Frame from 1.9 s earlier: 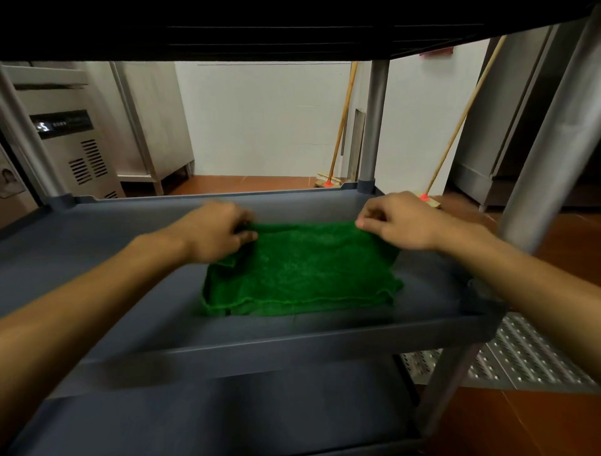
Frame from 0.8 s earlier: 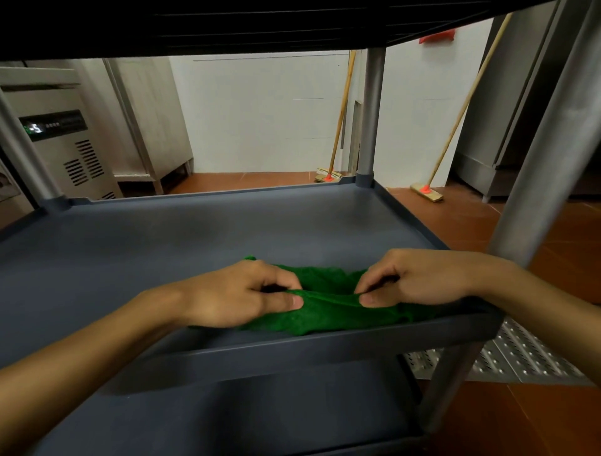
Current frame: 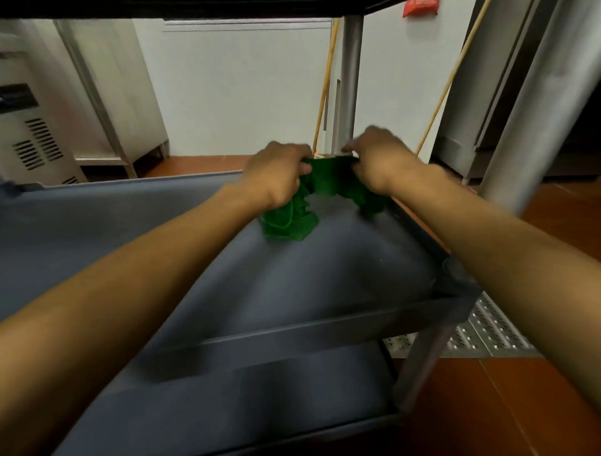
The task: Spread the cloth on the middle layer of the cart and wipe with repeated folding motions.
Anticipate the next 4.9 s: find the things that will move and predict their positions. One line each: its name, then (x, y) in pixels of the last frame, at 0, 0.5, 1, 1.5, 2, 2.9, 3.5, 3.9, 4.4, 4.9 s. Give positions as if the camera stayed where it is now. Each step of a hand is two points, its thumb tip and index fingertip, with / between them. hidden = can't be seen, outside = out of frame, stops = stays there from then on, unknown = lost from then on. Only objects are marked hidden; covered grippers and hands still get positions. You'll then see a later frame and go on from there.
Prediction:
green cleaning cloth: (324, 181) (340, 240) (311, 287) (221, 249) (146, 273) (49, 325) outside outside outside outside
left hand: (305, 163)/(308, 162) (320, 236)/(317, 242) (279, 266)/(269, 279) (166, 200)/(172, 209) (91, 253)/(100, 250) outside outside outside outside outside
right hand: (361, 164)/(344, 147) (357, 239)/(370, 242) (333, 267)/(364, 274) (254, 199)/(287, 215) (178, 247)/(159, 237) (96, 359)/(53, 343) outside outside outside outside

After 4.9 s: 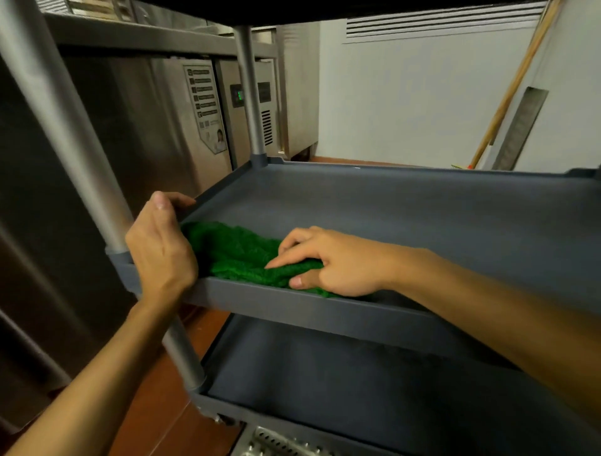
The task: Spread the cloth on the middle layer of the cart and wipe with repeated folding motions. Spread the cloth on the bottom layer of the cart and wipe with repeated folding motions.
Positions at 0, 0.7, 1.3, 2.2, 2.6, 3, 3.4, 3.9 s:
green cleaning cloth: (249, 256) (396, 275) (581, 275) outside outside outside (476, 387) (413, 392)
left hand: (155, 197)/(190, 205) (338, 222)/(331, 215) (355, 200)/(345, 212) (379, 194)/(387, 201) (467, 191)/(458, 184) outside (428, 363)/(440, 365) (378, 368)/(387, 370)
right hand: (287, 280)/(262, 264) (453, 297)/(419, 282) outside outside outside outside (566, 386)/(548, 383) (440, 362)/(430, 362)

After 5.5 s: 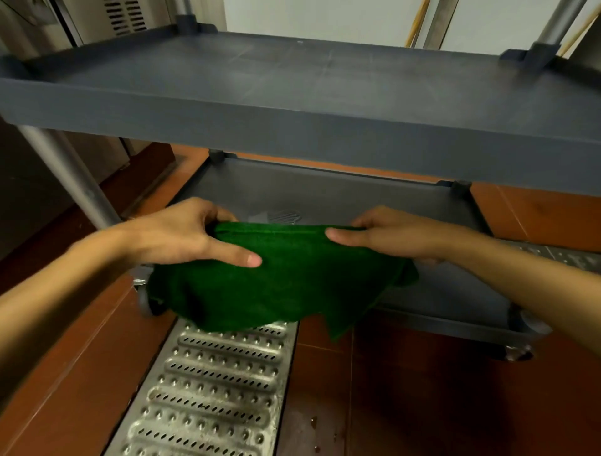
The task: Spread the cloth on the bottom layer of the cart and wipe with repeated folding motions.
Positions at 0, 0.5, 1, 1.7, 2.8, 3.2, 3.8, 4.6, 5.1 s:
green cleaning cloth: (286, 275) (277, 243) (270, 176) (268, 203) (258, 242) (250, 263) (251, 259) (254, 262) (272, 246)
left hand: (257, 265)/(254, 252) (226, 193)/(223, 187) (232, 193)/(234, 181) (232, 227)/(229, 219) (201, 266)/(209, 257) (188, 284)/(194, 282) (206, 231)/(204, 224) (236, 290)/(226, 282) (219, 254)/(222, 238)
right hand: (326, 235)/(338, 256) (314, 200)/(310, 195) (306, 198)/(305, 187) (302, 224)/(306, 216) (300, 264)/(302, 256) (298, 278)/(301, 268) (294, 233)/(294, 219) (301, 274)/(293, 264) (305, 219)/(303, 225)

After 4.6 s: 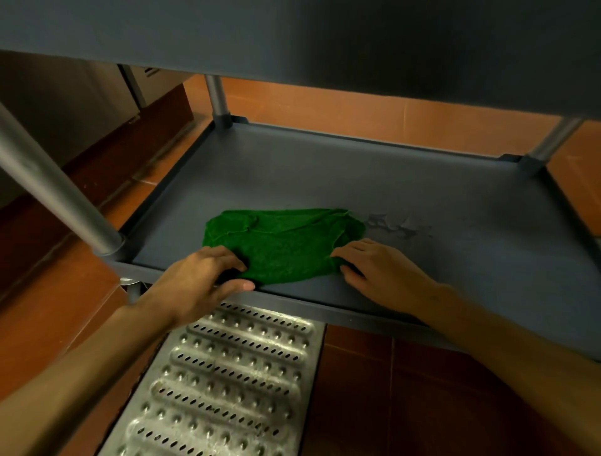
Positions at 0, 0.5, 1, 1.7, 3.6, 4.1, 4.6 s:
green cleaning cloth: (282, 244) (307, 226) (368, 157) (388, 199) (379, 302) (429, 234) (453, 202)
left hand: (257, 281)/(245, 267) (237, 231)/(242, 211) (333, 121)/(330, 111) (347, 221)/(353, 211) (308, 262)/(303, 270) unknown
right hand: (342, 265)/(330, 251) (356, 191)/(353, 201) (444, 133)/(437, 149) (446, 229)/(435, 212) (461, 282)/(446, 274) unknown

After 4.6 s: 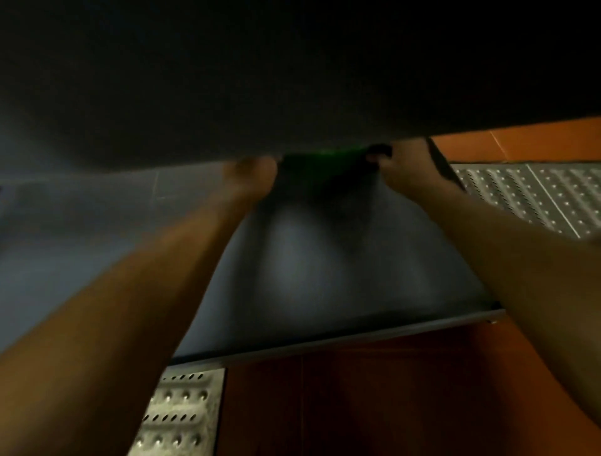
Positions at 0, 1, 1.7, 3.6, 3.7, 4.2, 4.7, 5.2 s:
green cleaning cloth: (324, 167) (313, 201) (323, 259) (381, 155) (375, 156) (375, 168) (378, 203) (362, 237)
left hand: (274, 162)/(276, 153) (279, 238)/(279, 229) (280, 303)/(285, 289) (345, 166)/(343, 163) (335, 184)/(341, 173) (326, 201)/(338, 187) (325, 235)/(335, 221) (293, 273)/(308, 256)
right hand: (372, 155)/(370, 151) (386, 227)/(380, 214) (409, 291)/(400, 283) (426, 181)/(419, 176) (423, 193)/(413, 186) (439, 200)/(430, 188) (453, 244)/(444, 233) (424, 287)/(413, 271)

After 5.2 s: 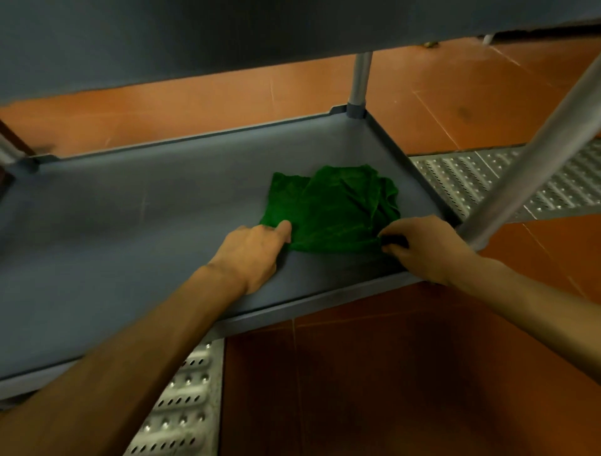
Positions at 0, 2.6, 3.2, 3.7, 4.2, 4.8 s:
green cleaning cloth: (331, 209) (73, 206) (64, 210) (60, 234) (61, 267) (65, 304)
left hand: (275, 247)/(286, 232) (19, 237)/(32, 224) (6, 260)/(22, 246) outside/(9, 271) outside/(18, 314) outside/(8, 368)
right hand: (386, 244)/(377, 234) (135, 215)/(133, 203) (149, 207)/(136, 201) (137, 235)/(134, 230) (150, 266)/(143, 257) (155, 302)/(147, 290)

